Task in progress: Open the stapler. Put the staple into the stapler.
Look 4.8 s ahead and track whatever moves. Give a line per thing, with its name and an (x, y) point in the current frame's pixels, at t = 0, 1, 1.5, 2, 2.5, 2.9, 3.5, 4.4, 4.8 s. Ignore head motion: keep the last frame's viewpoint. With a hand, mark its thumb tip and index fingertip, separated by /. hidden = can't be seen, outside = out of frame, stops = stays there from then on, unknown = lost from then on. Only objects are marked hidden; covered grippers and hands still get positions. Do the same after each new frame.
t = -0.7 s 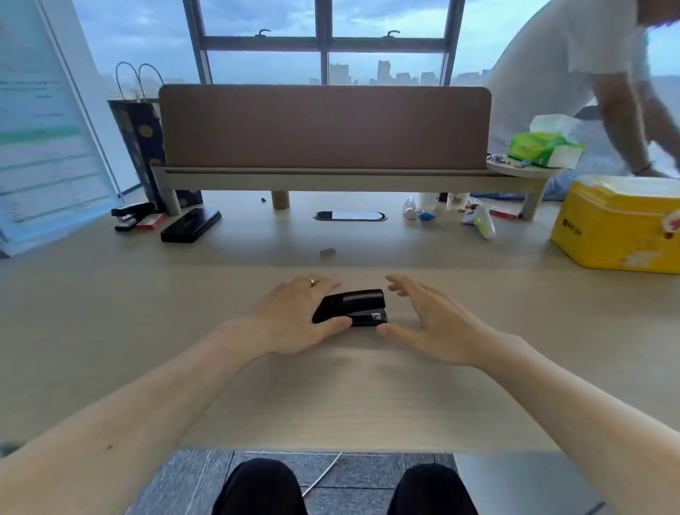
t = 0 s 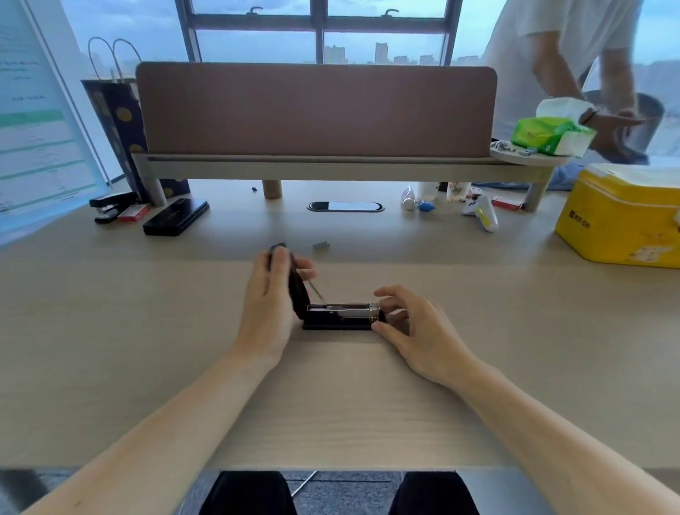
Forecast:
silver strip of staples: (321, 245) (321, 245) (321, 245) (339, 247) (356, 271) (359, 288) (362, 303) stops
left hand: (281, 250)/(300, 264) (298, 321)/(304, 307) (316, 248)/(310, 238) (335, 249)/(336, 239) (357, 277)/(360, 265) (355, 292)/(347, 289) (353, 303)/(357, 301) (344, 311)/(342, 309) (304, 324)/(308, 298)
right hand: (376, 326)/(375, 298) (376, 325)/(373, 298) (380, 278)/(376, 265) (370, 282)/(372, 268) (365, 270)/(359, 277) (367, 294)/(365, 286) (375, 313)/(378, 311) stops

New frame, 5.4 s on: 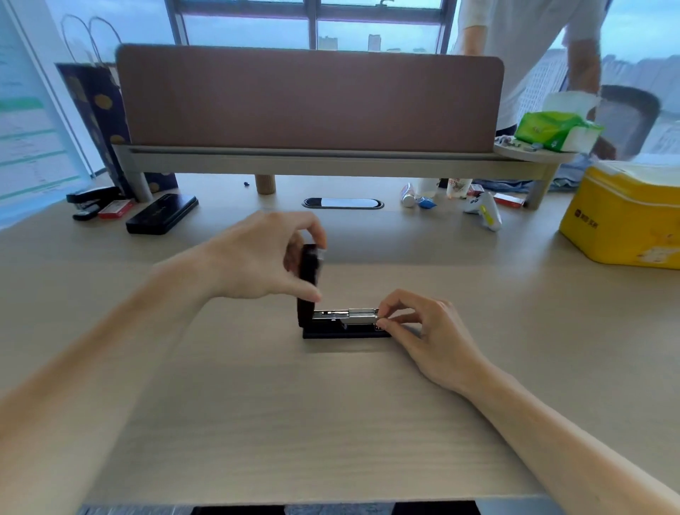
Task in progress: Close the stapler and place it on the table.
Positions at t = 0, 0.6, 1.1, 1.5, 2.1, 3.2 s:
black stapler: (331, 319) (359, 310) (370, 317) (372, 319) (349, 316) (309, 207)
left hand: (321, 300)/(321, 253) (367, 318)/(363, 298) (384, 273)/(353, 310) (382, 273)/(355, 311) (330, 335)/(324, 305) (303, 218)/(291, 211)
right hand: (384, 320)/(385, 320) (383, 321)/(394, 305) (378, 329)/(388, 285) (375, 338)/(385, 286) (371, 346)/(382, 278) (355, 296)/(360, 253)

